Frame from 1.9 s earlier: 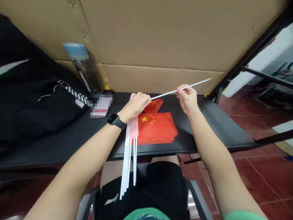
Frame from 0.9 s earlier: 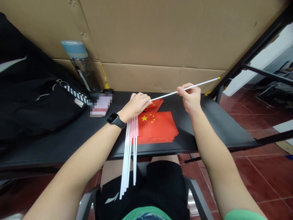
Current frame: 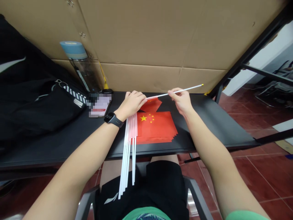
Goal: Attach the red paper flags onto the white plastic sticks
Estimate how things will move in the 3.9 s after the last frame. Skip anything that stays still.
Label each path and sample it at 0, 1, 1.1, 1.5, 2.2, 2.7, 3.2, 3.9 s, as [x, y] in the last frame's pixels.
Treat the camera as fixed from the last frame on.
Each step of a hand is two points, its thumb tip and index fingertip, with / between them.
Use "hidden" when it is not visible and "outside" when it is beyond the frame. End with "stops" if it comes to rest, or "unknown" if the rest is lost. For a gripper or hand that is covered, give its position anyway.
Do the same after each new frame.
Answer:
red paper flag: [152, 105] [153, 101] [154, 102] [156, 85] [160, 121] [158, 122] [157, 123] [157, 125]
white plastic stick: [168, 94] [139, 95] [140, 95] [144, 75] [142, 141] [138, 142] stops
left hand: [147, 100]/[145, 102] [151, 93]/[153, 97] [152, 92]/[154, 95] [149, 72]/[146, 79] [140, 117]/[133, 112] [135, 116]/[130, 113] [137, 118]/[131, 114] [125, 126]/[125, 117]
right hand: [167, 92]/[170, 93] [165, 91]/[159, 85] [161, 95]/[161, 84] [164, 94]/[163, 93] [173, 115]/[178, 116] [167, 118]/[179, 113] [165, 118]/[176, 114] [167, 126]/[167, 110]

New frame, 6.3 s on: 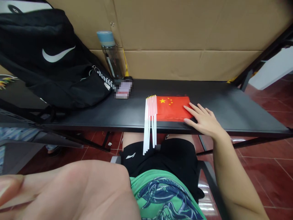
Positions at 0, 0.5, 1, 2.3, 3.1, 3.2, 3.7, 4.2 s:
red paper flag: [174, 107] [174, 107] [174, 107] [174, 107] [174, 107] [174, 107] [178, 106] [186, 106]
white plastic stick: [156, 119] [156, 119] [156, 119] [156, 119] [156, 119] [156, 119] [162, 119] [172, 119]

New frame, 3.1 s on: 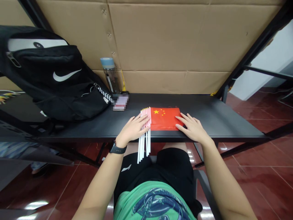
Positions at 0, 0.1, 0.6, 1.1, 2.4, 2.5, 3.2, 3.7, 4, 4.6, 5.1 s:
red paper flag: [165, 117] [165, 117] [170, 117] [176, 117] [187, 114] [187, 114] [184, 112] [188, 112] [194, 112] [177, 100] [163, 99]
white plastic stick: [150, 130] [150, 130] [156, 128] [165, 128] [171, 118] [171, 119] [163, 109] [165, 110] [162, 101] [151, 69] [150, 75]
left hand: [150, 126]/[151, 117] [150, 126]/[151, 117] [150, 127]/[150, 117] [150, 126]/[151, 117] [166, 103]/[164, 100] [166, 101]/[165, 98] [159, 101]/[158, 100] [151, 100]/[150, 102] [147, 94]/[147, 95] [137, 87]/[137, 88] [137, 91]/[138, 92]
right hand: [177, 125]/[176, 117] [177, 125]/[176, 117] [178, 123]/[180, 115] [180, 120]/[181, 116] [177, 124]/[172, 119] [177, 124]/[172, 120] [177, 124]/[172, 120] [185, 116]/[180, 122] [188, 114]/[185, 119] [169, 100]/[169, 103] [163, 102]/[164, 102]

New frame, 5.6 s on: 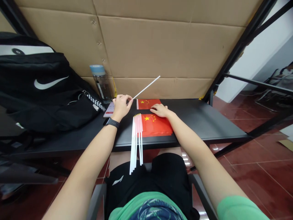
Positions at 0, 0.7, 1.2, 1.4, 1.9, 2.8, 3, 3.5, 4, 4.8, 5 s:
white plastic stick: [146, 89] [146, 100] [147, 107] [146, 107] [180, 110] [181, 110] [180, 110] [177, 104] stops
red paper flag: [157, 123] [157, 123] [157, 123] [157, 123] [157, 123] [157, 123] [157, 123] [161, 123] [165, 121] [157, 118] [154, 117]
white plastic stick: [141, 138] [141, 138] [141, 138] [141, 138] [141, 138] [141, 138] [141, 138] [144, 136] [147, 133] [145, 132] [141, 129]
left hand: [132, 100]/[132, 102] [132, 103]/[133, 104] [137, 105]/[139, 105] [137, 105]/[140, 106] [140, 111]/[142, 110] [140, 110]/[141, 111] [140, 112]/[141, 111] [140, 117]/[139, 114] [140, 116]/[141, 112] [142, 107]/[140, 105] [138, 102]/[136, 100]
right hand: [150, 110]/[150, 109] [150, 107]/[149, 108] [153, 105]/[152, 107] [150, 108]/[149, 110] [181, 111]/[179, 110] [177, 107]/[177, 106] [172, 105]/[173, 103] [158, 119]/[157, 113] [161, 116]/[161, 114] [159, 112]/[158, 111] [162, 112]/[161, 111]

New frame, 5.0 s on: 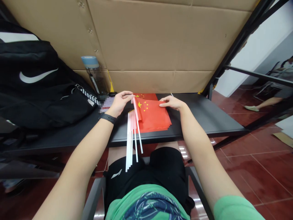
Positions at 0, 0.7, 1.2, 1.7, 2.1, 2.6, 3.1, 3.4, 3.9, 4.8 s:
red paper flag: [151, 111] [149, 111] [146, 107] [144, 112] [147, 114] [144, 116] [152, 117] [170, 109] [170, 84] [148, 99]
white plastic stick: [138, 123] [141, 119] [132, 120] [117, 121] [126, 125] [146, 115] [146, 103] [147, 93] [145, 125] [149, 128]
left hand: [134, 96]/[132, 94] [130, 94]/[127, 92] [128, 91]/[124, 90] [128, 93]/[125, 92] [132, 96]/[129, 94] [129, 95]/[125, 95] [122, 92]/[119, 92] [114, 88]/[110, 91] [137, 100]/[134, 99] [137, 103]/[137, 105]
right hand: [160, 106]/[159, 106] [162, 108]/[163, 109] [161, 100]/[161, 101] [162, 93]/[162, 98] [161, 97]/[162, 98] [138, 110]/[143, 112] [159, 112]/[164, 113] [182, 96]/[184, 99] [178, 74]/[175, 79] [142, 101]/[141, 101]

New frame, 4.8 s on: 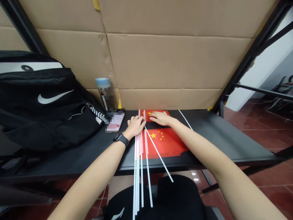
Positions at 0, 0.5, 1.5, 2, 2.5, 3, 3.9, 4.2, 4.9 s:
white plastic stick: [158, 153] [158, 153] [158, 153] [158, 153] [158, 153] [158, 153] [158, 150] [163, 150] [184, 119]
left hand: [145, 121]/[145, 122] [144, 119]/[144, 117] [144, 120]/[142, 118] stops

